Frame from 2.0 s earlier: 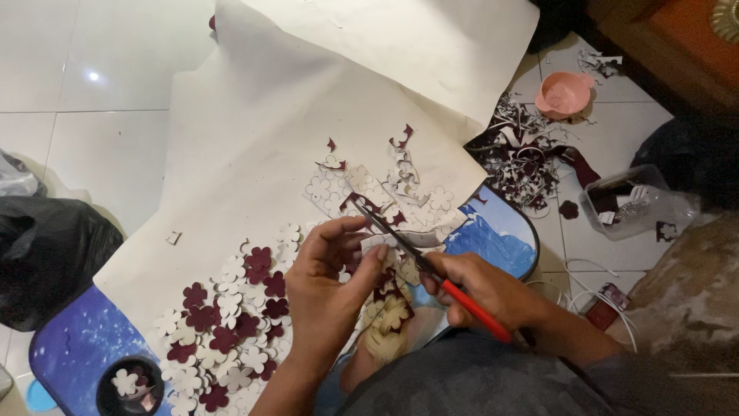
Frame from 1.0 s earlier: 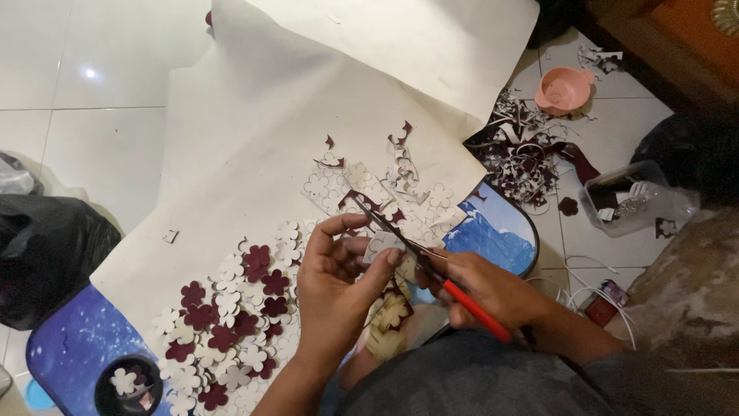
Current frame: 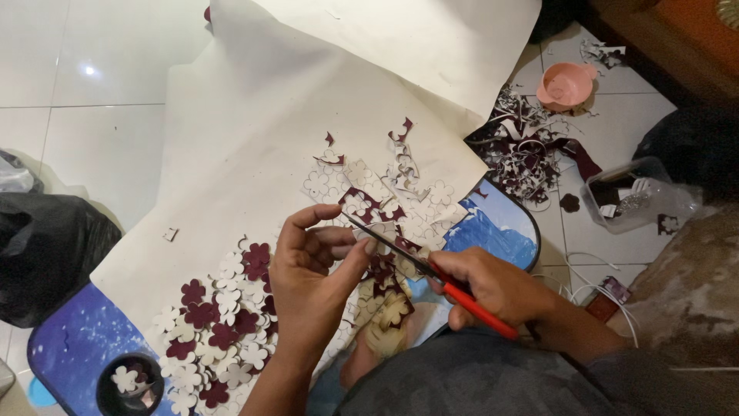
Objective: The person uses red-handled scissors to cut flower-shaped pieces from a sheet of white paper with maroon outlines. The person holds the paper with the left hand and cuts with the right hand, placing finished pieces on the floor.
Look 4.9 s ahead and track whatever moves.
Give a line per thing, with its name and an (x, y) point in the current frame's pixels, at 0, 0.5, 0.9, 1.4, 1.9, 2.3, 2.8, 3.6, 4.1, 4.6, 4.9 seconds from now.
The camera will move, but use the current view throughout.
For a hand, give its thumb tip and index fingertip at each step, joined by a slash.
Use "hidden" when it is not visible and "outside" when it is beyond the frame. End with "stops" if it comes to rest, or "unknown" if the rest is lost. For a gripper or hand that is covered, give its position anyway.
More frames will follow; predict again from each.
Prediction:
red-handled scissors: (434, 277) (434, 276) (437, 273) (433, 274) (436, 273) (438, 271) (436, 272) (433, 276) (437, 263) stops
small white paper flower piece: (374, 237) (381, 240) (393, 246) (399, 246) (400, 245) (404, 251) (391, 248) (377, 246) (370, 231) (381, 241) (381, 241)
left hand: (366, 245)/(340, 210) (378, 250)/(344, 208) (396, 252)/(375, 226) (412, 259)/(399, 250) (398, 250)/(388, 235) (402, 259)/(393, 239) (388, 251)/(378, 235) (376, 246)/(374, 235) (371, 238)/(366, 215) (389, 251)/(366, 209) (391, 252)/(366, 210)
right hand: (456, 323)/(444, 296) (456, 317)/(424, 283) (470, 310)/(430, 291) (464, 318)/(402, 279) (453, 313)/(421, 287) (461, 313)/(415, 267) (457, 315)/(436, 292) (455, 318)/(441, 292) (451, 298)/(431, 282) (455, 314)/(417, 261) (458, 315)/(420, 264)

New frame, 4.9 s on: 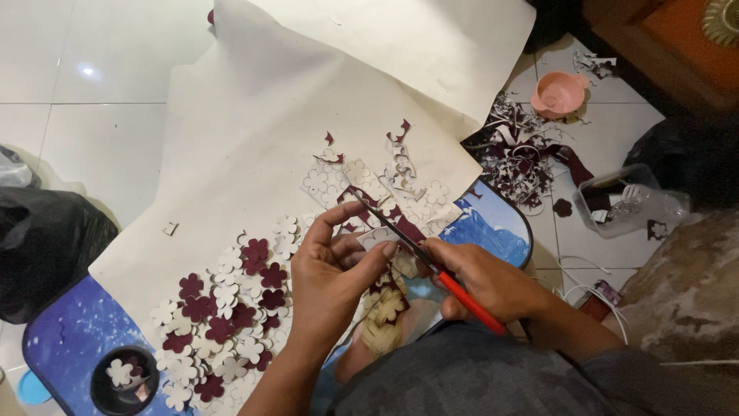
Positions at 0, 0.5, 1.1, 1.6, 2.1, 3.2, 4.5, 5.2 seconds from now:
small white paper flower piece: (378, 239) (371, 233) (379, 237) (373, 238) (371, 235) (396, 240) (390, 243) (372, 243)
left hand: (387, 250)/(363, 209) (375, 242)/(351, 202) (381, 248)/(350, 202) (373, 243)/(338, 195) (368, 240)/(339, 196) (407, 253)/(394, 240) (388, 250)/(375, 227) (362, 243)/(348, 218)
right hand: (452, 312)/(415, 264) (452, 311)/(440, 282) (446, 315)/(414, 271) (453, 316)/(434, 286) (450, 317)/(441, 289) (443, 308)/(395, 265) (449, 304)/(425, 285) (447, 312)/(429, 293)

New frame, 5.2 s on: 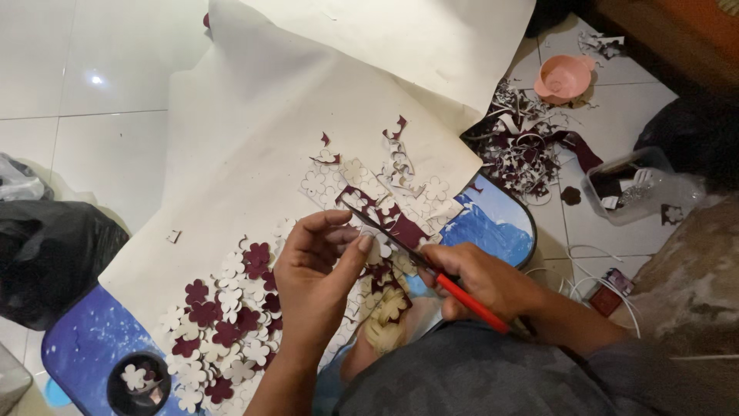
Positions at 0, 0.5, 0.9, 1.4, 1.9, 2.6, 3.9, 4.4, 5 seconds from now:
small white paper flower piece: (374, 242) (367, 235) (375, 240) (373, 237) (365, 239) (370, 237) (386, 233) (394, 241) (386, 241)
left hand: (363, 242)/(348, 218) (371, 242)/(345, 209) (384, 249)/(353, 211) (375, 244)/(345, 206) (359, 240)/(326, 201) (360, 239)/(331, 202) (393, 246)/(380, 235) (392, 247)/(379, 229) (380, 246)/(364, 220)
right hand: (450, 309)/(435, 289) (434, 307)/(425, 279) (445, 315)/(407, 258) (452, 310)/(425, 281) (447, 316)/(437, 289) (449, 315)/(429, 285) (435, 306)/(392, 270) (439, 308)/(395, 243) (449, 302)/(440, 286)

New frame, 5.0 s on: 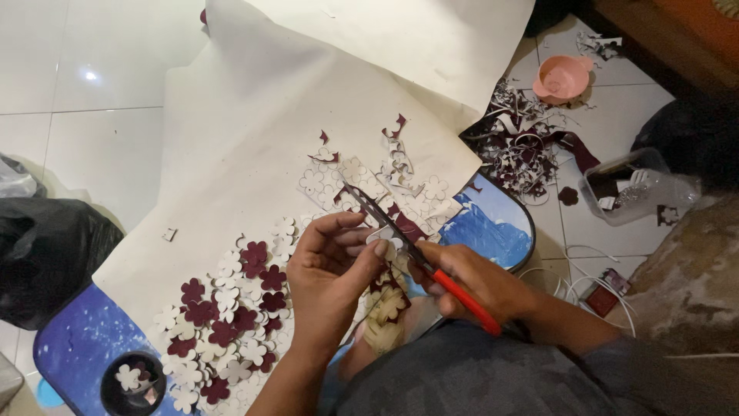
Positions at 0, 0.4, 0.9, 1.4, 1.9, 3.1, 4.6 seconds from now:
small white paper flower piece: (385, 240) (377, 240) (367, 236) (375, 244) (366, 241) (370, 238) (391, 240)
left hand: (378, 246)/(363, 219) (362, 242)/(345, 216) (371, 239)/(341, 205) (380, 252)/(349, 209) (370, 248)/(339, 203) (370, 248)/(333, 193) (383, 246)/(360, 210)
right hand: (448, 302)/(438, 286) (449, 303)/(430, 287) (440, 308)/(423, 284) (448, 313)/(408, 262) (448, 312)/(432, 286) (448, 318)/(439, 286) (452, 307)/(423, 283)

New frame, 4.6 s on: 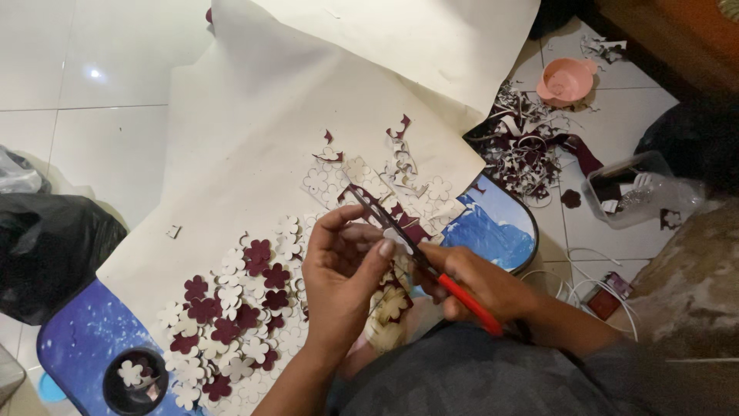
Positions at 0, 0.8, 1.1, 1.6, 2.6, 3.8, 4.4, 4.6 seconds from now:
red-handled scissors: (431, 269) (430, 269) (432, 271) (433, 274) (443, 252) (468, 231) (429, 250) (428, 249)
small white paper flower piece: (394, 240) (398, 247) (398, 255) (398, 257) (367, 262) hidden hidden hidden
white paper piece with flower outlines: hidden hidden hidden hidden hidden (350, 198) (370, 211) (376, 214)
left hand: (386, 246)/(363, 210) (388, 248)/(359, 208) (393, 254)/(357, 205) (387, 254)/(352, 197) (355, 266)/(341, 207) (344, 202)/(340, 182) (370, 224)/(346, 193) (376, 227)/(347, 195)
right hand: (455, 308)/(425, 284) (449, 312)/(407, 269) (450, 318)/(410, 254) (455, 316)/(432, 287) (462, 290)/(437, 276) (490, 258)/(451, 256) (441, 287)/(406, 254) (439, 290)/(402, 247)

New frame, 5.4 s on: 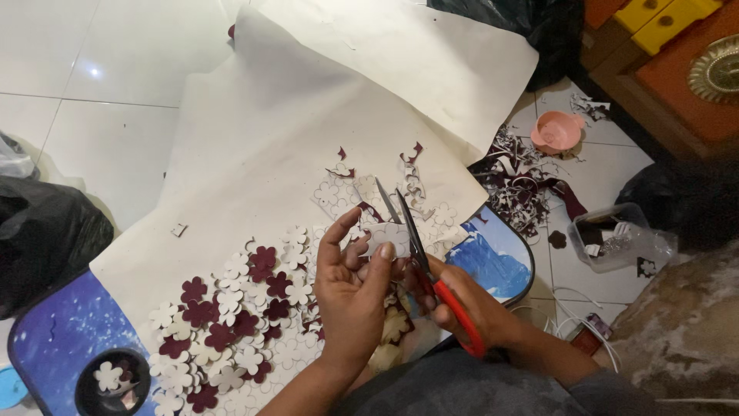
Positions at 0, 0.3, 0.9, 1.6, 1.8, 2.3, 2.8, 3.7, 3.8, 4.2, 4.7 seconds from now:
white paper piece with flower outlines: (386, 239) (386, 239) (384, 241) (382, 243) (380, 245) (374, 246) (373, 245) (400, 257) (402, 258) (399, 261) (396, 265)
left hand: (387, 251)/(361, 214) (384, 249)/(354, 209) (378, 250)/(342, 203) (375, 252)/(331, 195) (370, 250)/(322, 192) (361, 249)/(311, 188) (367, 249)/(329, 191) (410, 270)/(390, 228) (411, 269)/(391, 229) (402, 264)/(375, 218) (399, 268)/(365, 209)
right hand: (446, 308)/(405, 283) (448, 311)/(416, 293) (452, 312)/(415, 296) (451, 316)/(426, 304) (447, 321)/(432, 308) (448, 326)/(438, 312) (452, 329)/(440, 312) (460, 324)/(404, 296) (459, 324)/(405, 290) (448, 326)/(409, 259) (455, 327)/(426, 304)

